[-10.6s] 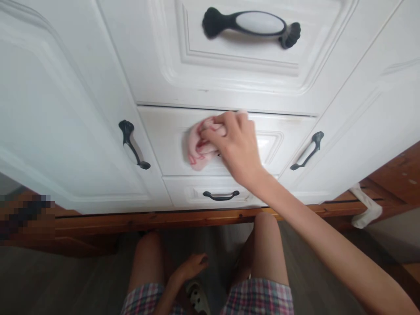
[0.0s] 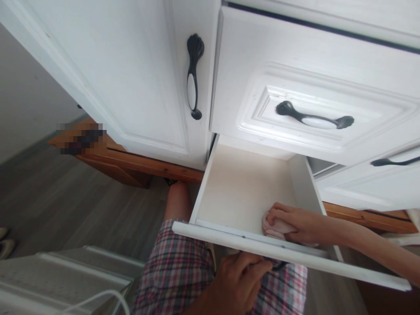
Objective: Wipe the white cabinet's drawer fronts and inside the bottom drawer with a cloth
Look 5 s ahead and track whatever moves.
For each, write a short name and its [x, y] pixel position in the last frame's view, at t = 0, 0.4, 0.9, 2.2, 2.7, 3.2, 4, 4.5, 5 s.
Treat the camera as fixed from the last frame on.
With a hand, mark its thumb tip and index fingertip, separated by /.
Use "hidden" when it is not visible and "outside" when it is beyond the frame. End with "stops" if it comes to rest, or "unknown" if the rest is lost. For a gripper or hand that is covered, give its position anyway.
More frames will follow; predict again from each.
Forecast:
pink cloth: [276, 227] [235, 215] [250, 183] [214, 213] [210, 208] [207, 204] [221, 145] [224, 144] [263, 152]
left hand: [259, 276]/[271, 266] [261, 278]/[271, 268] [260, 274]/[271, 267] [249, 271]/[263, 267] unknown
right hand: [289, 235]/[270, 228] [244, 216]/[229, 216] [254, 186]/[244, 183] [208, 198]/[211, 195] unknown

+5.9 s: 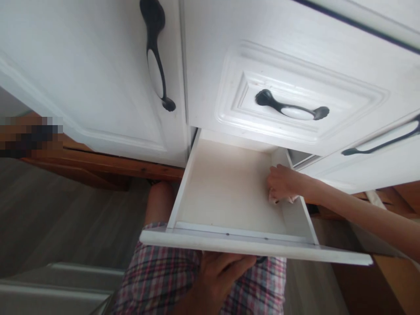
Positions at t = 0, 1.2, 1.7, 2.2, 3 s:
pink cloth: hidden [275, 208] [289, 203] [316, 194] [286, 176]
white drawer with black handle: [243, 223] [242, 224] [252, 198] [249, 185] [245, 161]
left hand: [241, 272]/[254, 261] [241, 270]/[253, 263] [245, 236]/[254, 226] [242, 207]/[252, 201] [239, 176]/[250, 169]

